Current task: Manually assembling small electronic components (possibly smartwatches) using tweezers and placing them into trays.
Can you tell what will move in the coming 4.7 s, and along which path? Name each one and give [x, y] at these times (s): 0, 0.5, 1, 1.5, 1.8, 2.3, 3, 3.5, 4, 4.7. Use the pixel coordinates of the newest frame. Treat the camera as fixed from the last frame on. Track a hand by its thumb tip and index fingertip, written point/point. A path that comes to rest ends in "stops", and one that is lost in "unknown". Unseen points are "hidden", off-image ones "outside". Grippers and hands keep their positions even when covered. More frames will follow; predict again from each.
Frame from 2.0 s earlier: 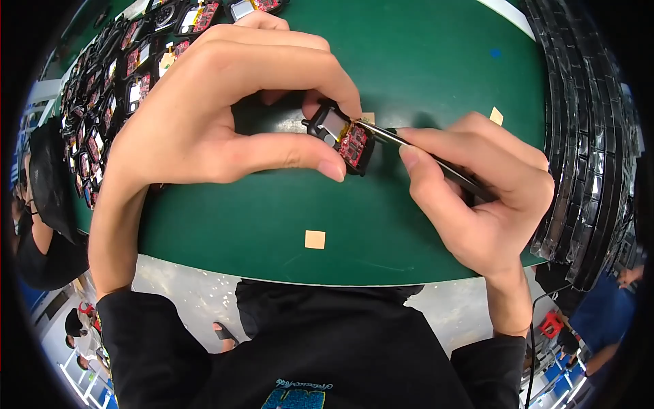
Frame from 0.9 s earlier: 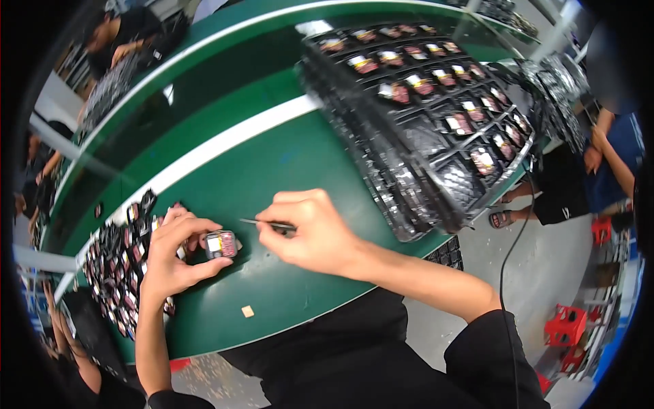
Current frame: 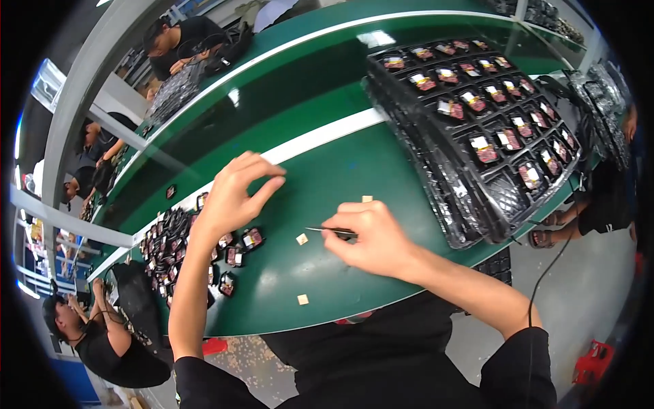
metal tweezers: [333, 231] [346, 219] [348, 219] [349, 234] [348, 232] [345, 232] [347, 234] [346, 233] [417, 317] hidden
open smartwatch case with red circuit board: [251, 239] [285, 212] [309, 229] [312, 238] [314, 237] [313, 235] [313, 241] [313, 242] [283, 231] [460, 183]
black plastic compartment tray: [495, 270] [495, 270] [495, 270] [495, 270] [495, 270] [495, 270] [495, 270] [495, 270] [495, 270] [473, 272]
left hand: [278, 182]/[278, 173] [285, 227]/[288, 198] [308, 250]/[309, 216] [311, 262]/[313, 223] [310, 261]/[311, 223] [310, 257]/[308, 223] [307, 262]/[308, 229] [306, 266]/[307, 231] [290, 246]/[285, 216] [478, 210]/[477, 165]
right hand: [329, 233]/[323, 226] [340, 220]/[337, 213] [345, 220]/[341, 213] [347, 233]/[341, 229] [347, 231]/[338, 225] [347, 230]/[334, 222] [346, 236]/[335, 230] [344, 231]/[334, 225] [416, 319]/[422, 310] [446, 303]/[450, 314]

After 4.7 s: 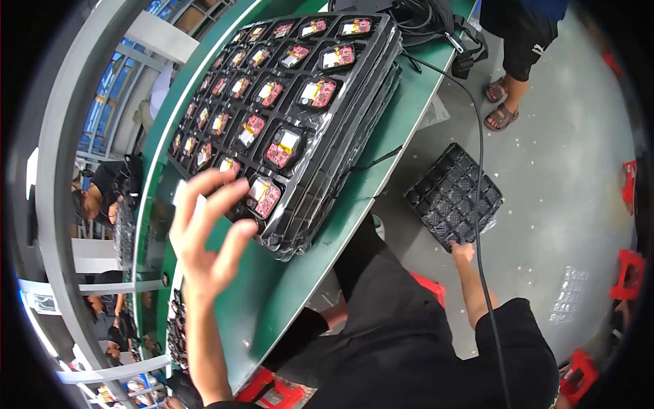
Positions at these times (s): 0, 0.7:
black plastic compartment tray: [455, 196] [472, 194]
left hand: [257, 224]/[238, 182] [285, 241]/[249, 209]
right hand: [449, 241]/[462, 247] [492, 235]/[492, 242]

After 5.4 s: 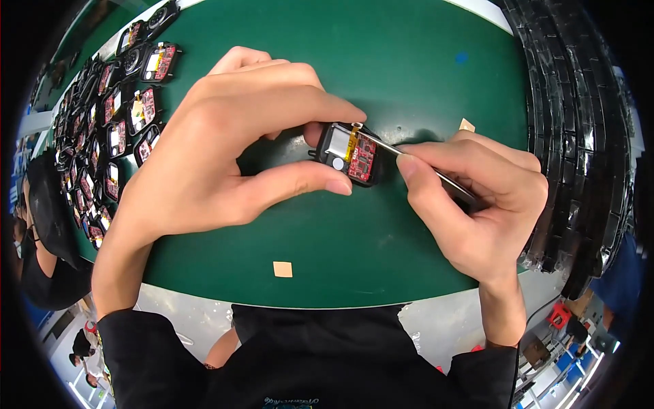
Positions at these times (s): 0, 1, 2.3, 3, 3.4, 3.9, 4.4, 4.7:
metal tweezers: [421, 167] [410, 158] [415, 177] [396, 147] [405, 177] [568, 151] [625, 145] [635, 176]
open smartwatch case with red circuit board: [348, 153] [349, 145] [339, 160] [225, 324] outside hidden hidden hidden
open smartwatch case with red circuit board: hidden hidden hidden hidden hidden [97, 20] [118, 9] [122, 16]
left hand: [325, 205]/[346, 117] [321, 191]/[336, 115] [312, 199]/[331, 134] [323, 180]/[362, 107] [305, 104]/[331, 52] [132, 22]/[134, 8] [127, 7]/[123, 3] [240, 45]/outside
right hand: [413, 165]/[411, 156] [414, 166]/[407, 141] [403, 178]/[400, 165] [362, 181]/[372, 119] [368, 197]/[384, 150] unknown

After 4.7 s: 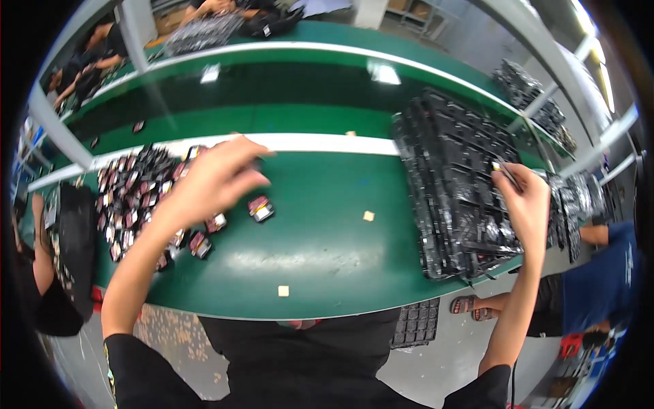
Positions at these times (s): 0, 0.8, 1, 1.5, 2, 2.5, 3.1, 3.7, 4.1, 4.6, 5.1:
metal tweezers: [510, 177] [336, 226] [343, 239] [336, 240] [329, 239] [335, 242] [335, 246] [338, 231] [323, 234] hidden hidden
open smartwatch case with red circuit board: [179, 130] [292, 227] [297, 227] [299, 232] [299, 232] [296, 236] [297, 239] [301, 237] [305, 241] [435, 202] [496, 165]
open smartwatch case with red circuit board: [138, 127] [138, 127] [138, 127] [138, 127] [138, 127] [138, 127] [138, 127] [138, 127] [138, 127] [162, 119] [186, 112]
left hand: [260, 181]/[267, 156] [296, 251]/[298, 212] [295, 253]/[302, 220] [293, 257]/[302, 221] [294, 258]/[298, 223] [289, 260]/[297, 225] [290, 259]/[298, 230] [298, 254]/[305, 225] [288, 257]/[306, 217] [182, 138]/[186, 125] [185, 117]/[188, 107]
right hand: [497, 174]/[501, 169] [332, 232]/[327, 221] [336, 240]/[331, 229] [330, 240]/[327, 233] [329, 239]/[325, 229] [329, 243]/[325, 235] [329, 246]/[326, 240] [331, 234]/[330, 224] [310, 256]/[316, 230] [434, 227]/[452, 196] [514, 172]/[516, 170]

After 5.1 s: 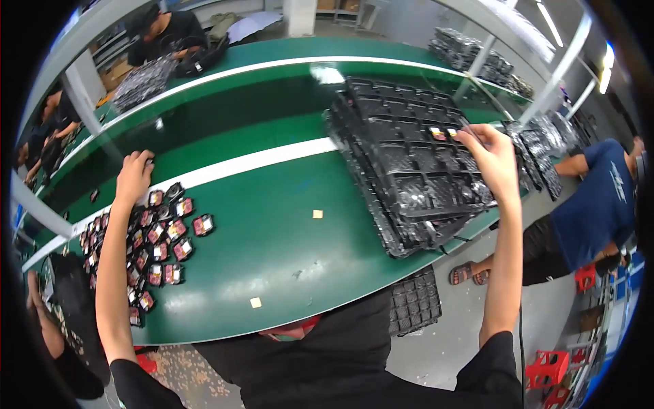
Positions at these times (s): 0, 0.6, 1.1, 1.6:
metal tweezers: hidden [294, 221] [298, 236] [300, 243]
open smartwatch case with red circuit board: [149, 162] [244, 237] [249, 243] [253, 243]
left hand: [149, 166]/[150, 156] [268, 255]/[266, 232] [260, 271]/[263, 237] [259, 272]/[263, 236]
right hand: [460, 135]/[465, 133] [294, 230]/[285, 223] [293, 241]/[288, 232] [296, 247]/[291, 240]

